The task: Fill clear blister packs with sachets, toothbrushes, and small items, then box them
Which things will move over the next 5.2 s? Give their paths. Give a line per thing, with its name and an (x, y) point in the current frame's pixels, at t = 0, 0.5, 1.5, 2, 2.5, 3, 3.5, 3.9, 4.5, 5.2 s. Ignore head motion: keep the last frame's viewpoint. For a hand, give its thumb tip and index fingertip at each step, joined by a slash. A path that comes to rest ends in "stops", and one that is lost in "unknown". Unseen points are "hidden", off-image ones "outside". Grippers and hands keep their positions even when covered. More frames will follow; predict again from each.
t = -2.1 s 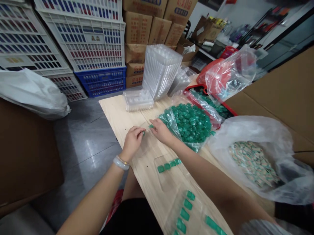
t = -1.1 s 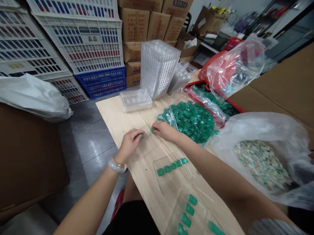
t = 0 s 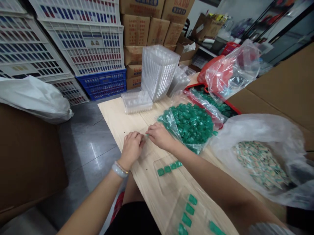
clear tray of green pieces: (147, 139) (146, 139) (154, 143) stops
left hand: (143, 141)/(144, 137) (144, 141)/(145, 138) (177, 116)/(176, 114) (179, 114)/(179, 113) (186, 104)/(188, 103) (199, 115)/(198, 119) (197, 106)/(196, 110) (211, 107)/(206, 111) (244, 100)/(244, 100) (199, 99)/(199, 106)
right hand: (150, 135)/(147, 135) (151, 136)/(150, 135) (182, 113)/(178, 111) (184, 110)/(183, 111) (199, 109)/(200, 111) (202, 109)/(203, 109) (205, 102)/(207, 103) (202, 100)/(203, 105) (230, 109)/(231, 113) (209, 112)/(209, 114)

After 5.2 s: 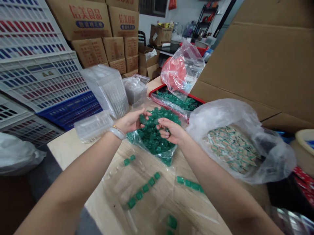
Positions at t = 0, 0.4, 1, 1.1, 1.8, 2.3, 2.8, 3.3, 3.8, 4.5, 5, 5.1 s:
left hand: (148, 110)/(151, 117) (116, 158)/(117, 160) (100, 183)/(103, 174) (101, 182)/(103, 173) (92, 195)/(94, 191) (103, 182)/(107, 183) (110, 179)/(115, 176) (116, 176)/(119, 174) (120, 185)/(127, 178) (127, 181)/(130, 173) (115, 173)/(121, 170) (109, 171)/(115, 171)
right hand: (158, 121)/(161, 123) (118, 156)/(118, 154) (118, 172)/(120, 169) (113, 174)/(113, 168) (102, 206)/(115, 200) (109, 181)/(110, 181) (118, 166)/(119, 165) (127, 163)/(128, 166) (126, 170)/(125, 177) (127, 181)/(128, 182) (184, 99)/(188, 101) (189, 97)/(192, 97)

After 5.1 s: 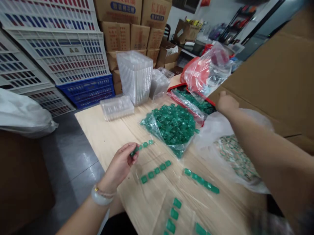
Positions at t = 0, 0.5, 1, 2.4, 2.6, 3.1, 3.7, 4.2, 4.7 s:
clear tray of green pieces: (142, 147) (142, 147) (142, 147) (142, 147) (142, 147) (142, 147) (134, 153) (142, 148) (142, 148)
left hand: (136, 146)/(138, 147) (127, 164)/(128, 154) (133, 174)/(133, 160) (115, 164)/(121, 158) (118, 164)/(122, 161) (120, 163)/(124, 160) (123, 162)/(125, 155) (135, 153)/(143, 148) (135, 153)/(143, 147)
right hand: (213, 98)/(215, 99) (215, 100)/(213, 100) (134, 172)/(130, 173) (125, 159)/(126, 155) (128, 160)/(126, 155) (131, 157)/(127, 153) (134, 153)/(131, 147) (143, 160)/(137, 155) (146, 161)/(140, 156)

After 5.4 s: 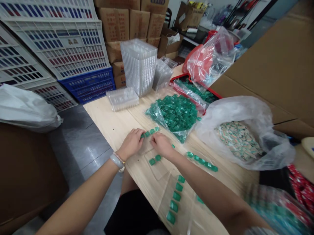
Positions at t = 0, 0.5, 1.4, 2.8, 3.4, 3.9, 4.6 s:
clear tray of green pieces: (159, 157) (159, 157) (159, 157) (159, 157) (159, 157) (159, 157) (161, 151)
clear tray of green pieces: (176, 197) (176, 197) (176, 197) outside outside outside outside
left hand: (142, 139)/(147, 134) (161, 118)/(163, 115) (182, 165)/(183, 159) outside outside outside (175, 199)/(170, 173)
right hand: (152, 141)/(153, 142) (189, 114)/(187, 112) (240, 94)/(239, 102) outside outside outside (216, 197)/(221, 175)

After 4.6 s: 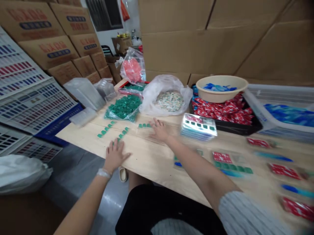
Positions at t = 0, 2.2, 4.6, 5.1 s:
clear tray of green pieces: (106, 129) hidden outside (296, 192)
clear tray of green pieces: (147, 126) outside outside hidden
blister pack with sachet and toothbrush: (265, 149) (265, 149) outside (282, 183)
right hand: (150, 138)/(150, 126) (229, 173)/(221, 164) outside outside

